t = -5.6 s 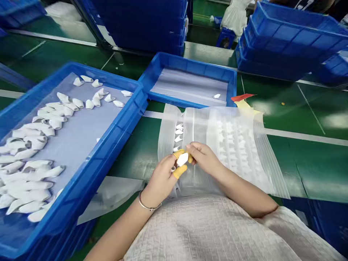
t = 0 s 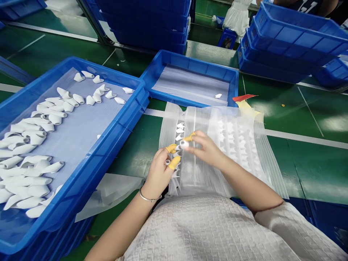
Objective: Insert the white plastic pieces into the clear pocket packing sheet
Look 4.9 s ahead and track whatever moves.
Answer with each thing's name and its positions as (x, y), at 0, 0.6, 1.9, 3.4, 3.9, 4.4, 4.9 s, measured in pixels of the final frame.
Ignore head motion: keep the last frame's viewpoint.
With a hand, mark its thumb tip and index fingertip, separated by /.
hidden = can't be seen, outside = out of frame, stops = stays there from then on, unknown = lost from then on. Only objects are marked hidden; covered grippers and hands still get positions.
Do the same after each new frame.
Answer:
white plastic piece: (184, 145) (181, 115) (181, 120) stops
white plastic piece: (168, 162) hidden (184, 159) (183, 157) (183, 158) stops
left hand: (177, 156)/(177, 152) (165, 152)/(166, 148) (186, 164)/(184, 155) (181, 163)/(180, 157) (181, 163)/(178, 161) (183, 164)/(180, 159) (181, 162)/(178, 163)
right hand: (183, 147)/(182, 142) (184, 122)/(182, 120) (184, 147)/(189, 154) (186, 156)/(186, 157) (185, 166)/(183, 155) (185, 165)/(183, 158) (182, 167)/(182, 159)

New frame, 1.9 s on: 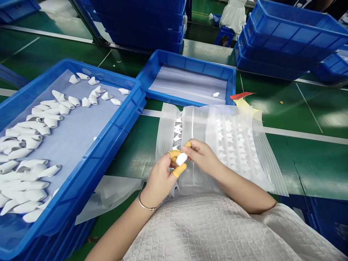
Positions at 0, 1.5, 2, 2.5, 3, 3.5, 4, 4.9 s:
left hand: (184, 164)/(181, 156) (179, 163)/(178, 158) (179, 163)/(175, 162) (181, 164)/(178, 160) (179, 162)/(175, 163) (179, 161)/(176, 159) (173, 156)/(176, 159) (179, 163)/(175, 162)
right hand: (181, 147)/(187, 154) (183, 156)/(184, 157) (182, 166)/(180, 155) (182, 165)/(180, 158) (179, 167)/(179, 160) (178, 168)/(183, 165) (179, 167)/(183, 167) (183, 153)/(187, 158)

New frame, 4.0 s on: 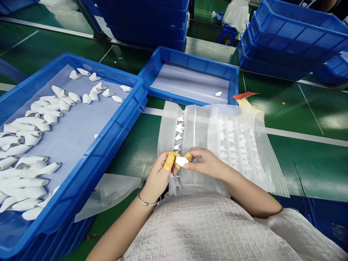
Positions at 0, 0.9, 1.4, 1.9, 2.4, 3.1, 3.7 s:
white plastic piece: (182, 161) (183, 157) (180, 138) (179, 136) hidden hidden hidden
left hand: (175, 155)/(178, 159) (181, 162)/(177, 161) (207, 184)/(206, 167) (189, 182)/(188, 168) (197, 194)/(190, 182) (147, 165)/(146, 155) (60, 155)/(43, 156)
right hand: (182, 167)/(185, 166) (186, 152)/(189, 157) (184, 135)/(186, 138) (182, 140)/(184, 141) (192, 124)/(190, 123) (194, 122)/(193, 117) (213, 146)/(210, 141)

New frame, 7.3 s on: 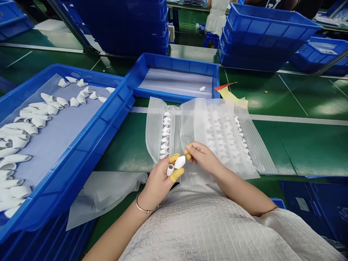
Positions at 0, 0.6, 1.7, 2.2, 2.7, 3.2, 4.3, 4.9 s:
white plastic piece: (170, 170) (167, 169) (165, 169) (166, 170) (162, 167) (170, 171) (170, 170) (167, 172)
left hand: (182, 167)/(181, 158) (179, 166)/(177, 161) (177, 165)/(175, 160) (177, 166)/(175, 161) (174, 163)/(174, 166) (181, 172)/(183, 155) (182, 167)/(181, 156) (170, 157)/(171, 161)
right hand: (184, 146)/(186, 156) (180, 166)/(180, 159) (181, 165)/(181, 160) (181, 159)/(181, 159) (178, 168)/(178, 162) (179, 164)/(185, 168) (180, 158)/(184, 163) (179, 159)/(182, 164)

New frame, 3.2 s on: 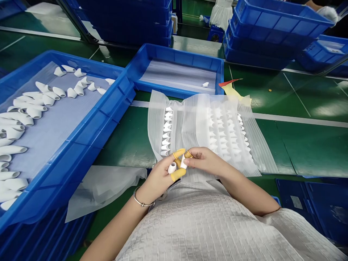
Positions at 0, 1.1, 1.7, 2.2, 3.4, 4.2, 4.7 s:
white plastic piece: (184, 162) (182, 159) (178, 157) (181, 157) (181, 159) (176, 158) (176, 163)
white plastic piece: (172, 167) (172, 167) (169, 168) (167, 166) (166, 167) (143, 157) (154, 156)
left hand: (183, 169)/(185, 152) (184, 164)/(183, 153) (172, 153)/(173, 158) (179, 162)/(177, 155) (179, 164)/(178, 158) (146, 149)/(147, 143) (155, 150)/(158, 144)
right hand: (182, 161)/(187, 165) (183, 155)/(187, 160) (182, 156)/(184, 161) (184, 154)/(186, 160) (182, 166)/(183, 159) (180, 158)/(183, 162) (181, 163)/(184, 167)

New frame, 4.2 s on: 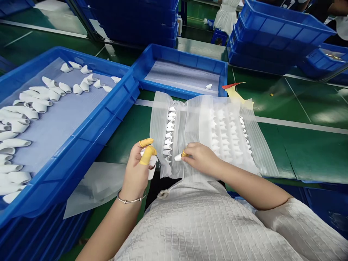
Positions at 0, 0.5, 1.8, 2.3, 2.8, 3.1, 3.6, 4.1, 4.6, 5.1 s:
white plastic piece: (148, 154) (158, 153) (185, 158) (184, 156) (184, 156) (185, 158) stops
left hand: (151, 147)/(152, 141) (160, 148)/(163, 142) (187, 164)/(185, 155) (184, 162)/(183, 153) (182, 161)/(181, 155) (183, 163)/(181, 156) (181, 162)/(180, 157) (182, 163)/(180, 158) (183, 164)/(182, 162) (181, 163)/(180, 158)
right hand: (183, 157)/(186, 161) (183, 162)/(186, 167) (186, 147)/(191, 157) (185, 159)/(185, 156) (186, 166)/(185, 152) (187, 156)/(189, 162) (189, 163)/(187, 155) (187, 167)/(186, 160) (187, 156)/(190, 168) (186, 168)/(186, 161)

